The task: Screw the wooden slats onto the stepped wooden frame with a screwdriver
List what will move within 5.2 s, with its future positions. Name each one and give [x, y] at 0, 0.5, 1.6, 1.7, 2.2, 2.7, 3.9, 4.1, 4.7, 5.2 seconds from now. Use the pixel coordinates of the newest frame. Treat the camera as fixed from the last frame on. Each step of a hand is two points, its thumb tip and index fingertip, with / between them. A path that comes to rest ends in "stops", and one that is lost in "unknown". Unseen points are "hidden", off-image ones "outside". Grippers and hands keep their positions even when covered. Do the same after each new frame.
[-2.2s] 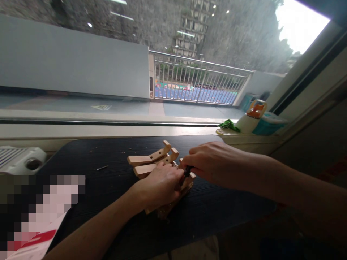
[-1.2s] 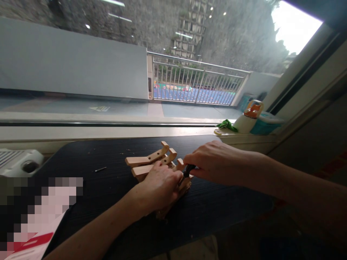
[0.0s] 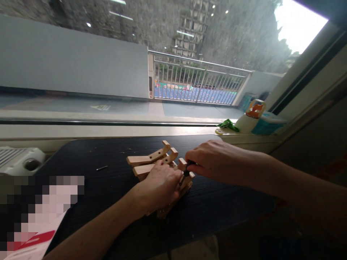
left hand: [177, 188]/[179, 186] [177, 188]/[179, 184] [176, 189]/[178, 184] [176, 188]/[178, 184] [176, 189]/[177, 185] [176, 189]/[177, 185] [176, 188]/[177, 183] [177, 188]/[178, 185] [168, 188]/[165, 185] [166, 187]/[165, 187]
right hand: [195, 166]/[198, 170] [199, 166]/[199, 172] [197, 167]/[192, 168] [198, 166]/[190, 170] [194, 170]/[198, 173] [195, 169]/[198, 174] [197, 166]/[195, 173] [200, 164]/[200, 170] [195, 170]/[198, 176] [194, 168]/[188, 175]

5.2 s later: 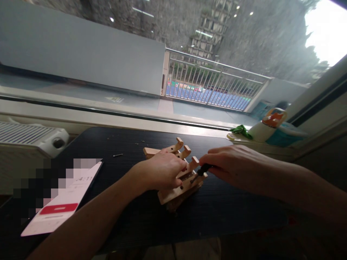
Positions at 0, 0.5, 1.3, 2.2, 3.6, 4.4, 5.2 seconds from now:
black-handled screwdriver: [202, 170] [204, 169] [203, 170] [192, 149] stops
stepped wooden frame with slats: [176, 176] [176, 175] [174, 170] [173, 157] stops
left hand: [181, 181]/[179, 181] [181, 181]/[180, 181] [200, 208]/[197, 200] [178, 167]/[179, 164] [181, 168]/[177, 170] stops
right hand: [212, 167]/[205, 173] [214, 168]/[205, 170] [206, 171]/[201, 168] [192, 146]/[188, 148] [196, 146]/[191, 149] [194, 145]/[190, 147] [193, 148]/[188, 146]

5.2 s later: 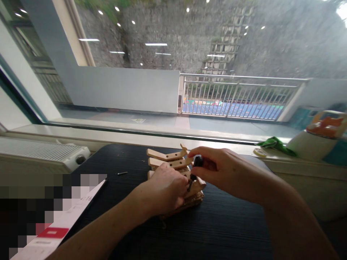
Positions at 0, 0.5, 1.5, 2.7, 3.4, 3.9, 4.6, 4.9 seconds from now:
right hand: [195, 168]/[189, 165] [197, 165]/[194, 169] [205, 168]/[194, 169] [202, 169]/[190, 165] [202, 171]/[190, 166] [199, 167]/[193, 169] [198, 167]/[193, 166] [200, 168]/[194, 173]

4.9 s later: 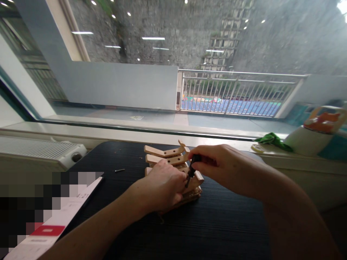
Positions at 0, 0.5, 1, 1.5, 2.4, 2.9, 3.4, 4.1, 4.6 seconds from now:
right hand: [197, 164]/[192, 169] [195, 166]/[187, 164] [193, 162]/[194, 166] [195, 164]/[194, 168] [191, 163]/[197, 168] [196, 164]/[195, 168] [197, 166]/[190, 164] [192, 164]/[192, 164] [193, 163]/[196, 168]

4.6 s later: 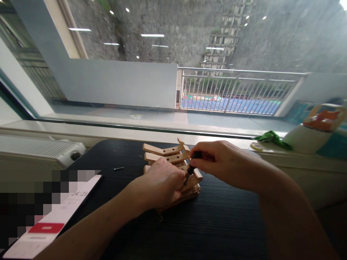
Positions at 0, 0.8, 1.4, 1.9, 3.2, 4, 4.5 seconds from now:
left hand: [182, 189]/[175, 192] [181, 188]/[176, 192] [162, 176]/[163, 169] [162, 201]/[169, 186] [163, 196]/[167, 189] stops
right hand: [191, 161]/[195, 166] [189, 159]/[198, 165] [190, 160]/[193, 162] [193, 164]/[188, 165] [192, 162]/[186, 161] [192, 162]/[190, 169] [189, 164]/[185, 160]

